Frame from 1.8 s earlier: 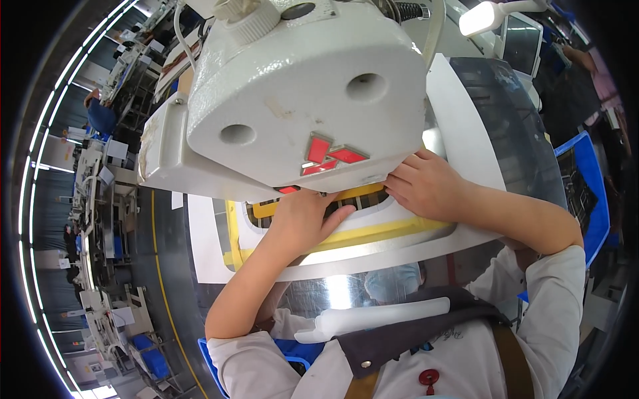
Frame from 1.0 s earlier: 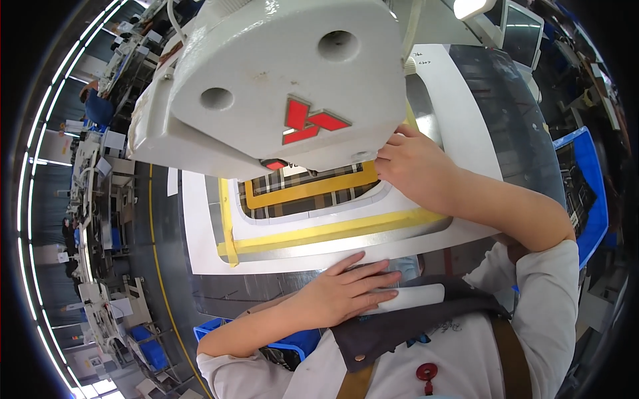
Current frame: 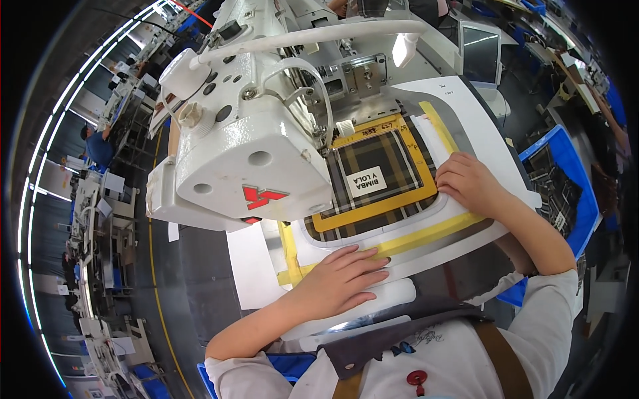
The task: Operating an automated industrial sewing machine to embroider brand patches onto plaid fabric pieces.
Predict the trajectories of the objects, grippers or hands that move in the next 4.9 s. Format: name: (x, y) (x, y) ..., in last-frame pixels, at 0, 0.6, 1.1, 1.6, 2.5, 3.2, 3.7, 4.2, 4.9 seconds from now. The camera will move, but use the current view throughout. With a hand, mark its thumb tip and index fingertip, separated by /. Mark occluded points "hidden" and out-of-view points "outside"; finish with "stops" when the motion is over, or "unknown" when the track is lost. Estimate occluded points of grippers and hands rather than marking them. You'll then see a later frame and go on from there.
plaid fabric panel with labeled pocket: (371, 182) (319, 285) outside stops
white backing strip: hidden hidden (347, 300) (394, 292) (342, 231) (377, 223) (381, 219) (389, 218) (390, 229)
left hand: (371, 297)/(386, 273) (276, 283)/(292, 261) (259, 360)/(247, 350) (378, 313)/(376, 301) (319, 241)/(319, 241) (365, 253)/(357, 218) (363, 255)/(354, 219) (363, 252)/(354, 216) (380, 279)/(383, 257)
right hand: (442, 190)/(444, 185) (447, 298)/(449, 296) (405, 309)/(391, 293) (411, 318)/(385, 278) (366, 221)/(379, 214) (353, 206)/(365, 196) (402, 189)/(414, 184) (407, 187)/(422, 168) (360, 231)/(346, 212)

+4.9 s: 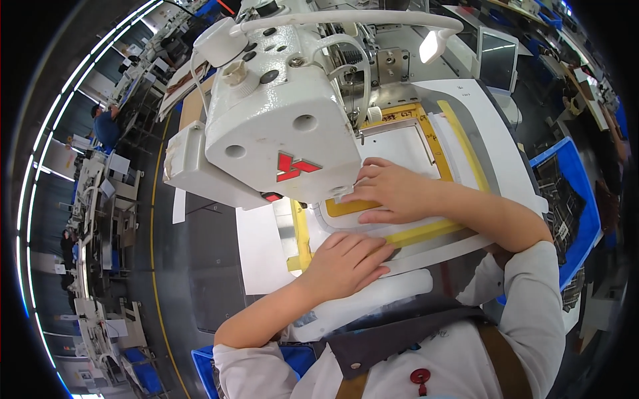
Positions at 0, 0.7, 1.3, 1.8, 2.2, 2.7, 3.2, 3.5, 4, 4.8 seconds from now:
white backing strip: (394, 219) (401, 202) stops
plain plaid fabric panel: hidden hidden hidden (268, 329) (207, 336) (271, 278) (245, 266) (238, 312) (234, 314) (290, 255)
left hand: (382, 269)/(387, 246) (258, 307)/(257, 307) (264, 303)/(264, 303) (242, 321)/(246, 321) (176, 350)/(177, 340) (262, 236)/(252, 223) (245, 219)/(246, 193) (228, 178)/(231, 176) (237, 185)/(242, 184) (288, 182)/(284, 165)
right hand: (364, 219)/(351, 198) (431, 273)/(418, 244) (428, 265)/(419, 240) (430, 278)/(416, 252) (414, 303)/(393, 281) (370, 253)/(348, 244) (306, 251)/(291, 248) (312, 242)/(289, 241) (270, 309)/(269, 303) (345, 250)/(325, 236)

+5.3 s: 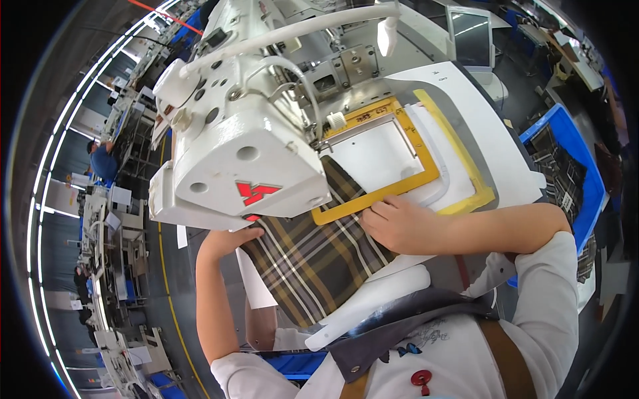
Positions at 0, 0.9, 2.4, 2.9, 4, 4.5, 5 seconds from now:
plain plaid fabric panel: (318, 249) (366, 173) (329, 233) stops
plaid pocket piece with brand label: hidden hidden (546, 195) (533, 201) (509, 139) (391, 173) (372, 176)
left hand: (260, 227)/(256, 204) (274, 199)/(269, 189) (317, 258)/(316, 242) (311, 254)/(312, 243) (391, 263)/(392, 219) (311, 246)/(316, 241) (311, 189)/(313, 172)
right hand: (383, 231)/(380, 222) (394, 100)/(396, 95) (538, 168)/(541, 170) (542, 175)/(550, 179) (558, 156)/(546, 142) (415, 146)/(412, 148) (371, 140)/(370, 122)

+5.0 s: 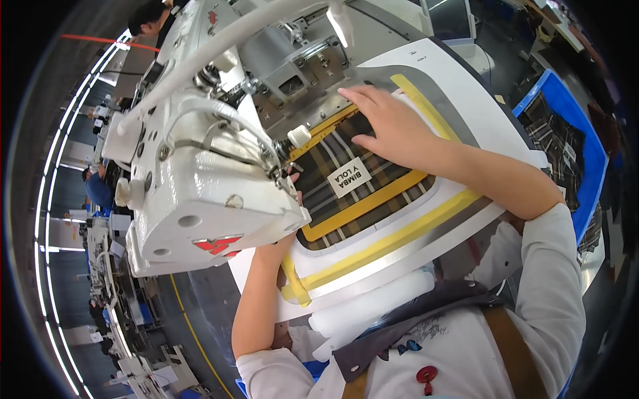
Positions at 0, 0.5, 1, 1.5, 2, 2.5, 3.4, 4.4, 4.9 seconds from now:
plaid pocket piece with brand label: (357, 175) (355, 162) (360, 160) (357, 156) (362, 159) (356, 188) stops
left hand: (298, 196)/(298, 178) (302, 195)/(298, 183) (302, 192)/(297, 169) (295, 185)/(293, 166) (278, 173)/(287, 158) (286, 202)/(287, 187) (298, 230)/(291, 208) (327, 223)/(323, 192) (325, 223)/(319, 194)
right hand: (351, 139)/(348, 118) (345, 233)/(327, 224) (350, 228)/(330, 218) (346, 221)/(332, 210) (345, 221)/(333, 211) (321, 194)/(309, 179) (386, 166)/(373, 142) (399, 160)/(382, 139) (396, 165)/(381, 141)

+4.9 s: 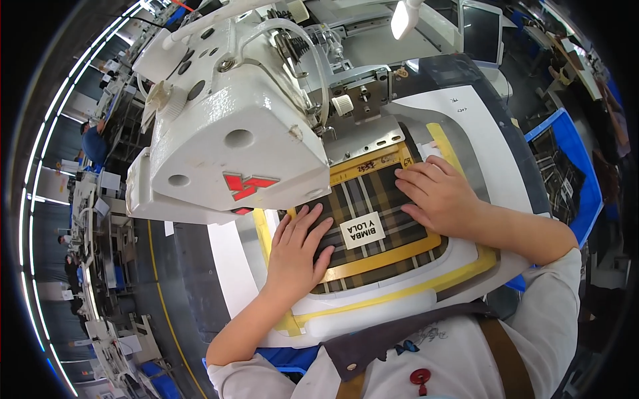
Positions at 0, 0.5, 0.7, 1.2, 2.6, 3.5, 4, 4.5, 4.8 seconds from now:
plaid pocket piece with brand label: (361, 219) (369, 210) (371, 210) (366, 215) (356, 216) (353, 228) (350, 231) (332, 233) (332, 233)
left hand: (328, 248)/(328, 220) (366, 237)/(359, 205) (374, 233)/(368, 200) (384, 229)/(378, 193) (386, 262)/(388, 231) (369, 242)/(353, 221) (366, 250)/(355, 225) (387, 325)/(409, 309) (369, 335)/(388, 317)
right hand: (408, 208)/(400, 183) (402, 210)/(395, 184) (400, 210)/(393, 185) (397, 211)/(388, 189) (415, 243)/(405, 228) (397, 225)/(392, 217) (398, 229)/(395, 216) (394, 220)/(387, 214) (398, 219)/(392, 215)

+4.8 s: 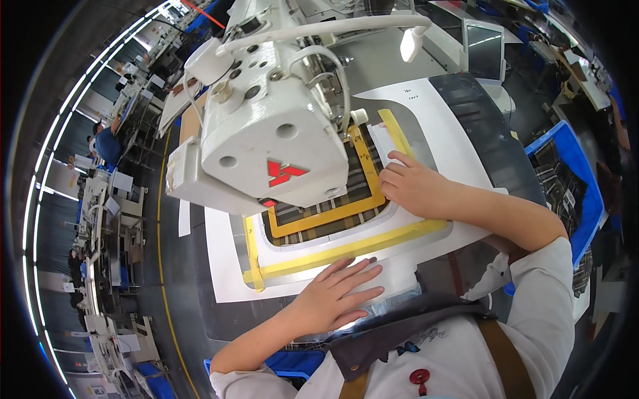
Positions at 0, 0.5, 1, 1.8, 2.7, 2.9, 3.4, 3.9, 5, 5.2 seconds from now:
plain plaid fabric panel: (327, 229) (327, 229) (382, 267) hidden hidden hidden hidden hidden outside outside
plaid pocket piece with brand label: (324, 199) (324, 199) (373, 259) hidden hidden hidden hidden hidden outside outside
white backing strip: hidden hidden hidden (367, 270) (327, 237) (354, 225) (354, 223) (364, 212) (299, 255) (299, 255)
left hand: (366, 315)/(386, 291) (360, 302)/(382, 274) (313, 285)/(343, 264) (260, 351)/(207, 289) (314, 260)/(301, 260) (329, 261)/(317, 229) (335, 254)/(328, 214) (333, 250)/(325, 214) (240, 329)/(236, 326) (272, 313)/(267, 309)
right hand: (394, 192)/(387, 188) (424, 184)/(422, 180) (472, 212)/(473, 203) (375, 311)/(397, 296) (338, 230)/(350, 224) (334, 198)/(347, 192) (368, 186)/(384, 179) (389, 167)/(401, 150) (414, 227)/(401, 197) (405, 251)/(396, 224)

